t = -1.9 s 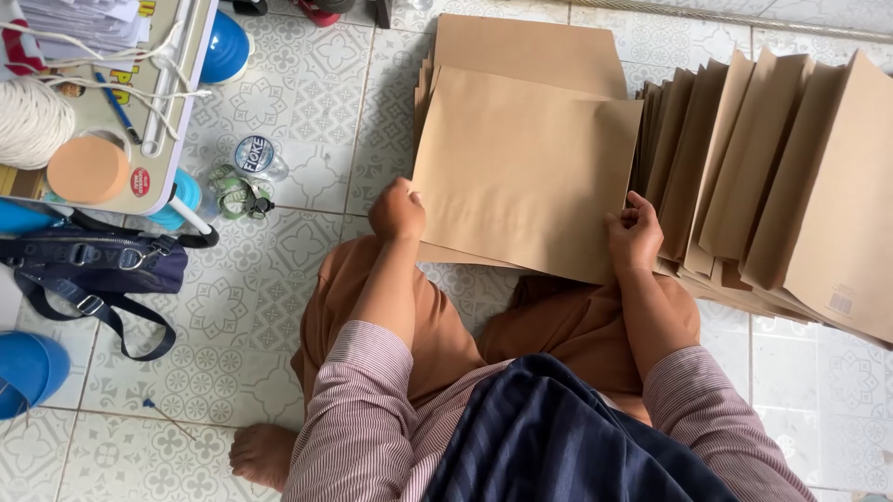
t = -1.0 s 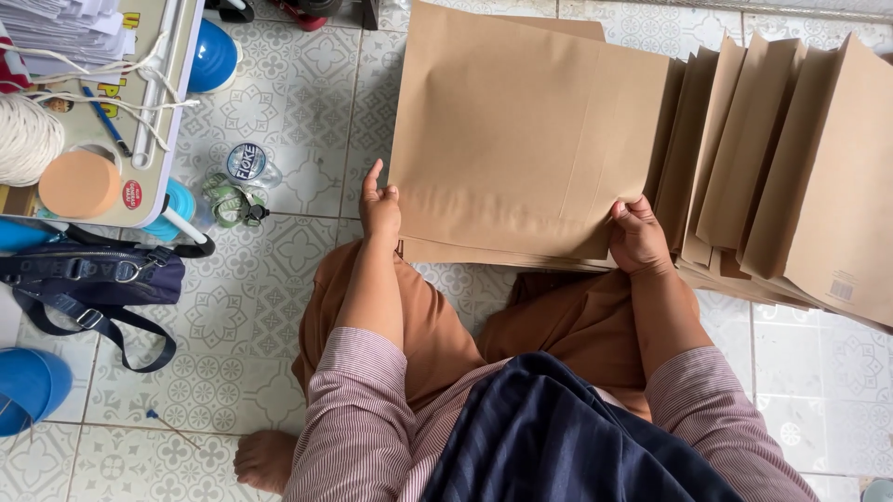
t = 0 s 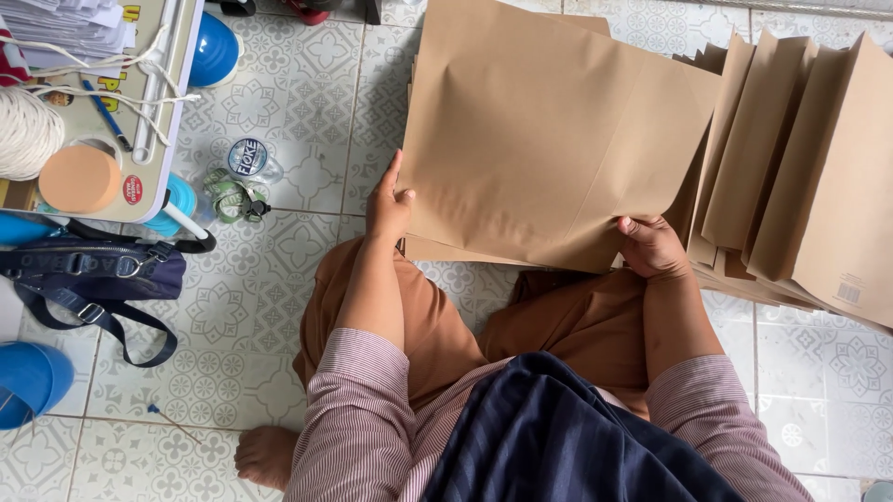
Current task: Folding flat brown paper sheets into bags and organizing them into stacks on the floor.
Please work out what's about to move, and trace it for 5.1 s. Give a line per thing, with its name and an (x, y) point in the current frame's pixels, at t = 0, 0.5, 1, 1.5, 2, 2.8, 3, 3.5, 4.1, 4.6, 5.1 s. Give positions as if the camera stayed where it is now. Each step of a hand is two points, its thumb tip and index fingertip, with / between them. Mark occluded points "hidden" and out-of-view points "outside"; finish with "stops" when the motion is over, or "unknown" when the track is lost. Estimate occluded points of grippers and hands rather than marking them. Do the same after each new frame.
brown paper bag: (544, 142) (541, 143) (539, 139) (538, 140) (526, 147) (525, 148) (516, 158) (519, 145) (534, 135) (537, 131) (537, 122)
left hand: (411, 192)/(399, 149) (414, 175)/(404, 158) (405, 171)/(400, 145) (411, 173)/(417, 155) (404, 174)/(399, 173) (394, 169)/(393, 175) (420, 197)/(406, 189) (418, 184)/(413, 169) (417, 197)/(405, 196) (425, 178)/(419, 179) (417, 188)/(414, 181)
right hand: (623, 222)/(624, 203) (631, 213)/(630, 197) (633, 214)/(632, 193) (633, 213)/(627, 190) (631, 207)/(628, 199) (632, 203)/(627, 205) (618, 212)/(620, 201) (611, 222)/(625, 210) (611, 223)/(630, 222) (636, 198)/(632, 207) (635, 201)/(637, 207)

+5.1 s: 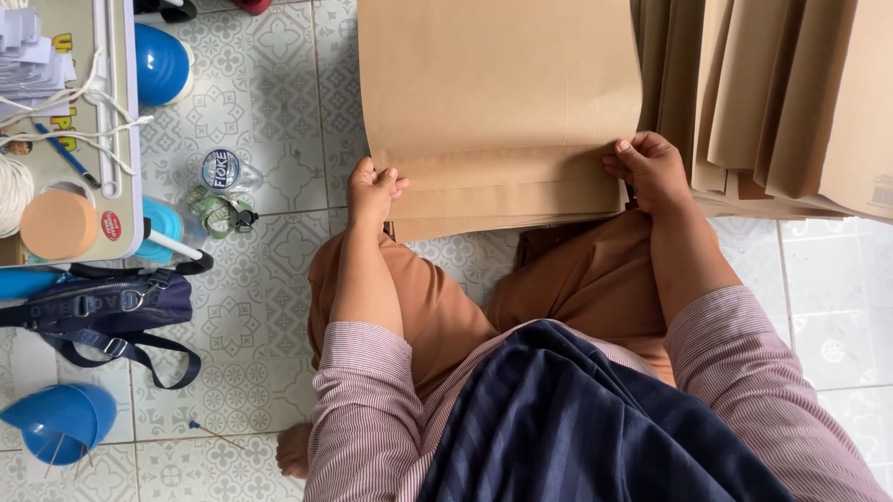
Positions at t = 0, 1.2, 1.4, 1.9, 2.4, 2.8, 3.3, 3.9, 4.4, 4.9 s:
brown paper bag: (500, 72) (499, 77) (497, 79) (500, 92) (501, 90) (503, 91) (503, 99) (493, 102) (499, 104) (503, 110)
left hand: (389, 169)/(385, 162) (395, 167)/(389, 172) (395, 172)/(384, 178) (400, 175)/(389, 178) (432, 159)/(426, 165) (472, 163)/(477, 132) (504, 170)/(490, 139) (432, 155)/(397, 141) (411, 152)/(379, 143) (391, 150)/(388, 152)
right hand: (621, 139)/(624, 145) (618, 140)/(620, 151) (611, 147)/(620, 155) (604, 155)/(619, 159) (588, 158)/(582, 148) (561, 162)/(562, 142) (517, 167)/(526, 139) (566, 169)/(579, 141) (575, 104)/(631, 62) (594, 92)/(644, 72)

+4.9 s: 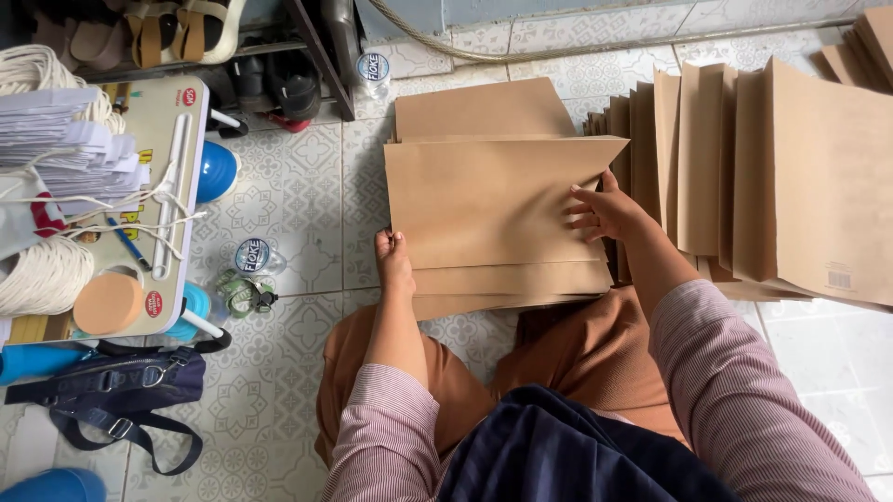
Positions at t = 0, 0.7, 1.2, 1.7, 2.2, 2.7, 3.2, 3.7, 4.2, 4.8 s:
brown paper bag: (495, 199) (496, 230) (495, 215) (493, 214) (486, 199) (490, 197) (493, 201) (493, 193) (488, 201) (488, 200)
left hand: (399, 232)/(397, 234) (374, 257)/(384, 243) (417, 273)/(389, 262) (404, 270)/(385, 249) (399, 259)/(390, 253) (386, 240)/(392, 244) (393, 233)/(393, 241) (397, 245)/(392, 252) (396, 254)/(394, 262) (463, 242)/(466, 249)
right hand: (570, 185)/(610, 169) (623, 223)/(612, 209) (603, 239)/(617, 221) (586, 255)/(595, 245) (577, 241)/(591, 235) (599, 223)/(599, 234) (598, 222)/(603, 233) (599, 226)/(605, 240) (584, 241)/(596, 253) (584, 251)/(598, 260)

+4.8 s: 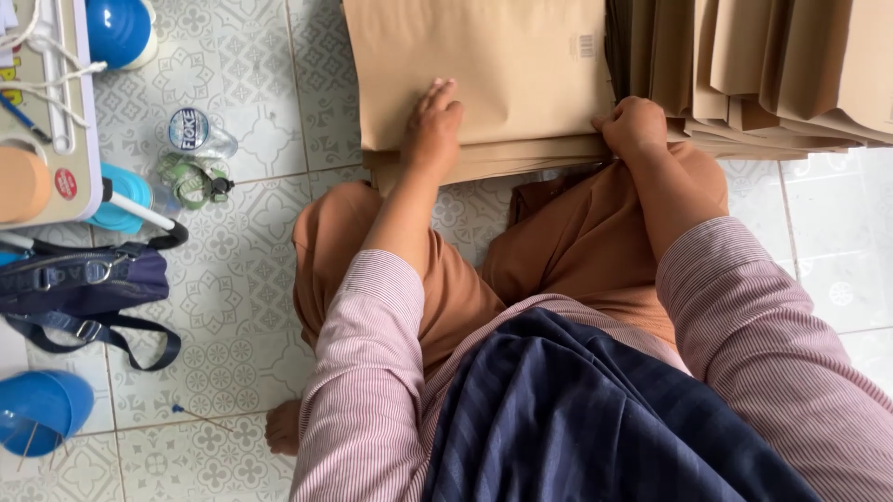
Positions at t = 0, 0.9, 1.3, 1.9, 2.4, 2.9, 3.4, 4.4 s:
left hand: (452, 117)/(456, 127) (537, 132)/(510, 89) (537, 134)/(511, 90) (533, 132)/(508, 89) (489, 121)/(476, 94) (438, 122)/(414, 96) (398, 117)/(369, 108) (501, 137)/(478, 100)
right hand: (598, 124)/(614, 134) (597, 129)/(621, 129) (578, 119)/(593, 75) (600, 135)/(580, 82) (536, 161)/(532, 117) (536, 160)/(531, 119) (535, 162)/(531, 125) (489, 100)/(489, 77)

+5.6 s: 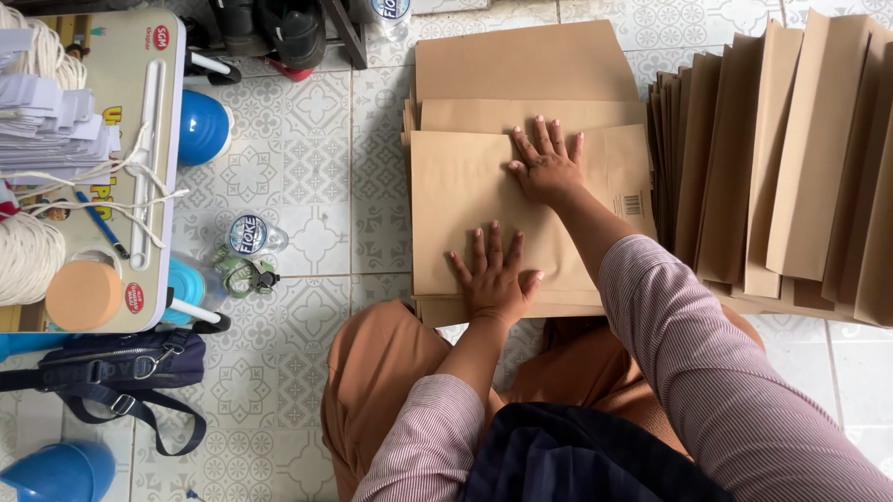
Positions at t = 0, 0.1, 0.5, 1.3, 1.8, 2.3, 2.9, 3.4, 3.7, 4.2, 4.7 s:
brown paper bag: (530, 209) (529, 209) (527, 215) (532, 230) (543, 221) (515, 233) (511, 232) (720, 154) outside outside outside
left hand: (536, 274)/(518, 236) (536, 275)/(518, 236) (534, 274)/(515, 236) (529, 275)/(511, 244) (545, 277)/(513, 271) (476, 270)/(441, 262) (461, 267)/(420, 250) (574, 229)/(522, 195) (841, 199)/(805, 128) (883, 255)/(860, 184) (892, 257)/(853, 196)
right hand: (511, 163)/(517, 130) (508, 164)/(517, 131) (551, 164)/(568, 130) (569, 297)/(565, 256) (570, 273)/(578, 273) (590, 265)/(585, 255) (608, 244)/(616, 235) (799, 267)/(815, 235) outside outside outside

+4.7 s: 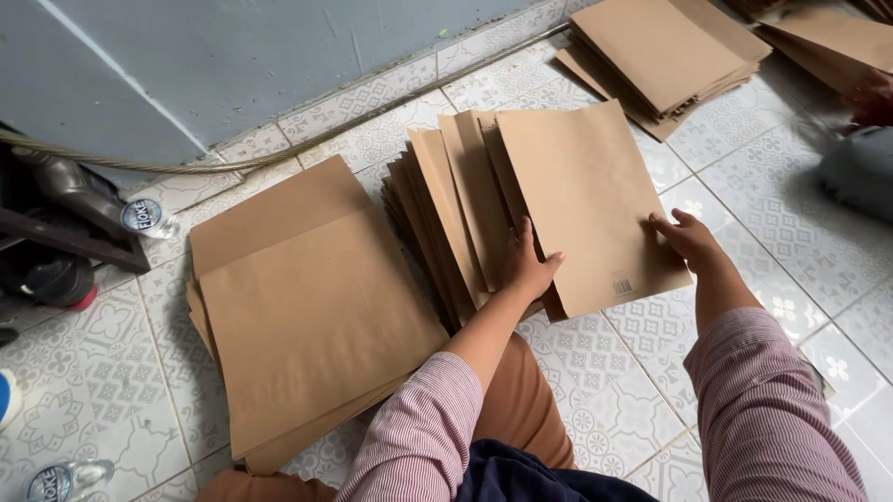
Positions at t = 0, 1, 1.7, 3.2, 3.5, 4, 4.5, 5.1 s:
brown paper bag: (592, 206) (549, 211) (495, 208) (510, 185) stops
stack of folded brown paper bags: (495, 216) (482, 230) (501, 228) (489, 213) stops
brown paper bag: (315, 323) (315, 323) (315, 323) (315, 323) (319, 310) stops
left hand: (559, 251)/(523, 218) (462, 278)/(430, 256) (457, 254)/(412, 247) (255, 376)/(234, 376) (254, 376)/(244, 379) (250, 376)/(240, 383) (245, 378)/(234, 379) (252, 376)/(249, 375)
right hand: (650, 212)/(676, 215) (584, 228)/(610, 204) (530, 229)/(556, 194) (397, 293)/(394, 275) (414, 301)/(422, 272) (417, 291)/(439, 262) (415, 292)/(420, 269) (416, 293)/(426, 254)

